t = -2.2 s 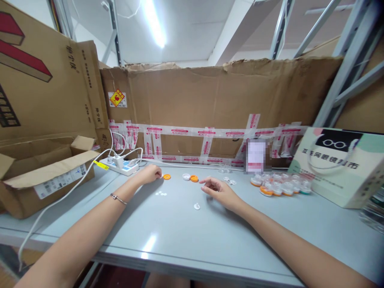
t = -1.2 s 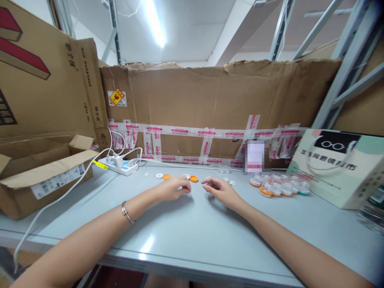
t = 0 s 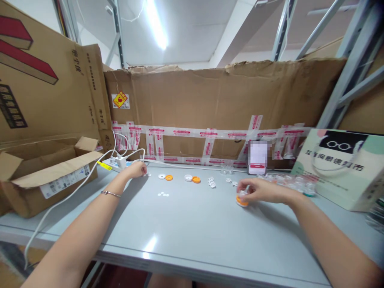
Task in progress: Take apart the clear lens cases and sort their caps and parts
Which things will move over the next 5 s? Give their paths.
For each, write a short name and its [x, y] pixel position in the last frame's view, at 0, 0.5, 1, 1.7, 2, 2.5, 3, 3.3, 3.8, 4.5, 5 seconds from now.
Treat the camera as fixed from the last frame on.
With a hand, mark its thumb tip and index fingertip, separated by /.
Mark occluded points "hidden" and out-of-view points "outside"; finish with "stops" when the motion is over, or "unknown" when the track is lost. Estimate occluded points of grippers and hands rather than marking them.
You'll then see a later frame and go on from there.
orange lens case base: [242, 201] [204, 203] [202, 204] [199, 205] [201, 207] [201, 207] [199, 207] [198, 205] [199, 206] [199, 207] [205, 212]
clear lens case cap: [242, 194] [206, 196] [203, 195] [202, 199] [204, 198] [207, 182] [236, 164] [233, 169] [230, 171] [235, 174] [235, 174]
white lens holder stem: hidden hidden hidden hidden hidden [201, 200] [200, 200] [199, 200] [199, 200] [201, 203] [209, 185]
left hand: [143, 174]/[146, 175] [147, 171]/[150, 170] [206, 219]/[198, 201] [205, 217]/[201, 207] [207, 219]/[202, 206] [206, 218]/[202, 206] [204, 219]/[200, 206] [203, 218]/[200, 206] [203, 218]/[200, 207] [207, 217]/[199, 210] [213, 229]/[210, 198]
right hand: [241, 198]/[240, 195] [204, 203]/[203, 195] [197, 204]/[205, 197] [200, 207]/[200, 202] [200, 204]/[200, 202] [210, 184]/[212, 175] [237, 167]/[237, 162] [235, 171]/[235, 166] [228, 168]/[231, 160] [201, 206]/[200, 209] [208, 185]/[201, 177]

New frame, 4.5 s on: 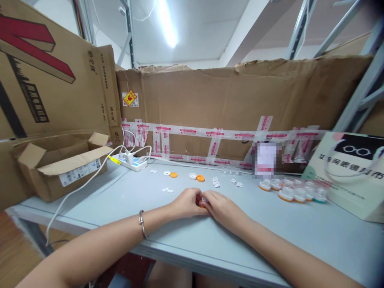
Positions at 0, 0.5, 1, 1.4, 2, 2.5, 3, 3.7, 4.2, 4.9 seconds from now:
white lens holder stem: [203, 199] [212, 183] [212, 180] [208, 182] [209, 188] [207, 186] [200, 177] [202, 181] [203, 181] [204, 187]
white lens basket lid: hidden hidden [212, 177] [208, 181] [210, 187] [209, 186] [220, 179] [215, 183] hidden hidden
left hand: [209, 212]/[201, 206] [215, 224]/[213, 195] [213, 181]/[216, 181] [207, 186]/[210, 183] [207, 189]/[210, 189] [207, 190]/[209, 186] [199, 181]/[204, 178] [202, 183]/[206, 181] [202, 182]/[204, 180] [202, 189]/[208, 187]
right hand: [204, 202]/[203, 205] [211, 182]/[205, 174] [213, 181]/[219, 181] [211, 181]/[207, 181] [209, 185]/[205, 186] [208, 186]/[207, 189] [221, 177]/[220, 179] [213, 176]/[212, 177] [206, 183]/[204, 182] [205, 183]/[202, 187]

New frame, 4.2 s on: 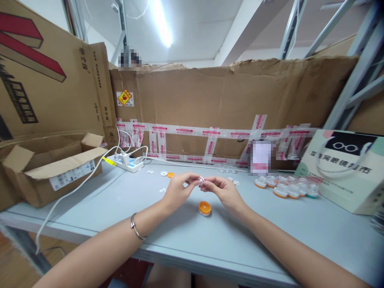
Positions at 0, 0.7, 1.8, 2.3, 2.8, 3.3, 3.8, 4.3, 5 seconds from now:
white lens holder stem: [201, 181] [202, 186] [202, 190] [202, 185] [199, 181] [201, 184] [227, 176] [237, 182] [237, 182]
white lens basket lid: [202, 180] [203, 186] [204, 190] [204, 185] [216, 177] [214, 178] [211, 179] stops
left hand: [200, 181]/[202, 180] [201, 188]/[206, 186] [200, 191]/[205, 192] [201, 187]/[202, 183] [201, 185]/[202, 180] [203, 188]/[204, 185] [200, 189]/[203, 184] [197, 187]/[202, 188] [205, 219]/[201, 206]
right hand: [204, 182]/[202, 181] [203, 182]/[200, 186] [203, 189]/[201, 193] [204, 186]/[203, 189] [217, 176]/[216, 178] [202, 185]/[201, 188] [225, 175]/[228, 180] [233, 176]/[236, 181] [205, 218]/[202, 206]

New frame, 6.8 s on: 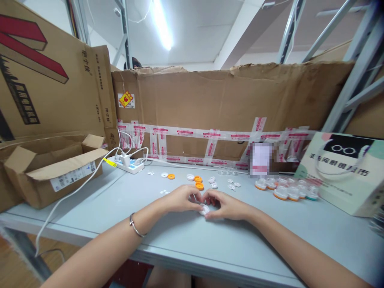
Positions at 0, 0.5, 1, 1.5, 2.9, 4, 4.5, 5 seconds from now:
tiny white gear: hidden [199, 205] [189, 192] [168, 191] stops
tiny white gear: hidden hidden hidden hidden hidden [198, 199] [183, 186] [171, 190]
left hand: [205, 213]/[203, 206] [201, 211]/[200, 210] [186, 194]/[188, 199] [166, 192]/[167, 192] [203, 206]/[204, 209] [198, 200]/[198, 203] [182, 188]/[184, 190] [171, 184]/[170, 188]
right hand: [208, 218]/[204, 206] [202, 218]/[201, 207] [203, 217]/[202, 208] [204, 217]/[203, 208] [203, 213]/[205, 207] stops

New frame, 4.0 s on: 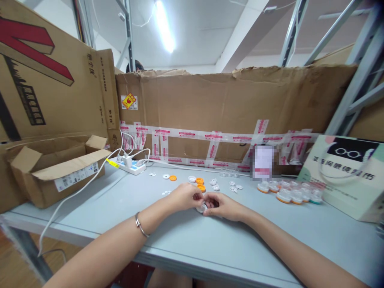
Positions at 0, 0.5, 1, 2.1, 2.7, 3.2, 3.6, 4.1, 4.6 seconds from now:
white round base plate: [202, 208] [201, 207] [202, 207] [207, 207] [206, 208] [202, 206] [202, 205] [204, 195] [203, 192]
tiny white gear: [200, 201] [186, 188] [174, 192] stops
small white gear: hidden hidden hidden hidden [204, 203] [153, 178] [150, 181] hidden hidden
left hand: [201, 202]/[201, 205] [184, 189]/[186, 192] [173, 185]/[172, 189] [203, 203]/[200, 205] [204, 205]/[200, 206] [150, 180]/[152, 182] [144, 185]/[147, 187] [183, 178]/[185, 180] [202, 195]/[202, 199]
right hand: [204, 215]/[203, 207] [204, 215]/[201, 206] [205, 215]/[202, 206] [205, 212]/[205, 206] [205, 212]/[205, 207] [205, 212]/[202, 205] [205, 213]/[202, 204] [203, 201]/[203, 194] [203, 199]/[201, 191]

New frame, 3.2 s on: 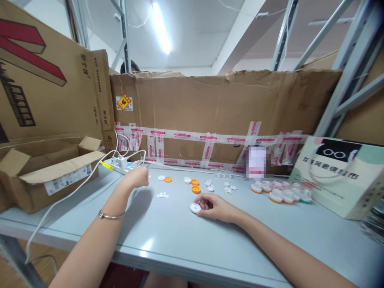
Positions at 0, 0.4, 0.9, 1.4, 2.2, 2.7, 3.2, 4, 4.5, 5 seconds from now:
white round base plate: [195, 208] [195, 208] [197, 197] [195, 195] [161, 183] stops
small white gear wheel: hidden hidden [194, 209] [194, 209] [194, 209] [194, 209] [169, 176] [147, 173] [146, 175] [145, 178]
clear and orange lens case: [256, 188] [256, 188] [256, 188] [256, 188] [256, 188] [256, 188] [256, 188] [256, 188] [257, 186] [219, 210]
left hand: [143, 183]/[145, 185] [138, 188]/[140, 189] [176, 181]/[178, 182] [194, 197]/[194, 201] [159, 179]/[161, 176] [189, 195]/[192, 191] [167, 177]/[171, 179] [146, 171]/[149, 168] [154, 170]/[155, 170] [186, 185]/[186, 185]
right hand: [197, 215]/[195, 207] [197, 215]/[194, 206] [196, 204]/[196, 196] [195, 201]/[194, 193] [200, 195]/[197, 193] [200, 197]/[198, 195] [203, 194]/[199, 193] [258, 173]/[260, 176] [258, 184]/[257, 180] [217, 207]/[219, 203]

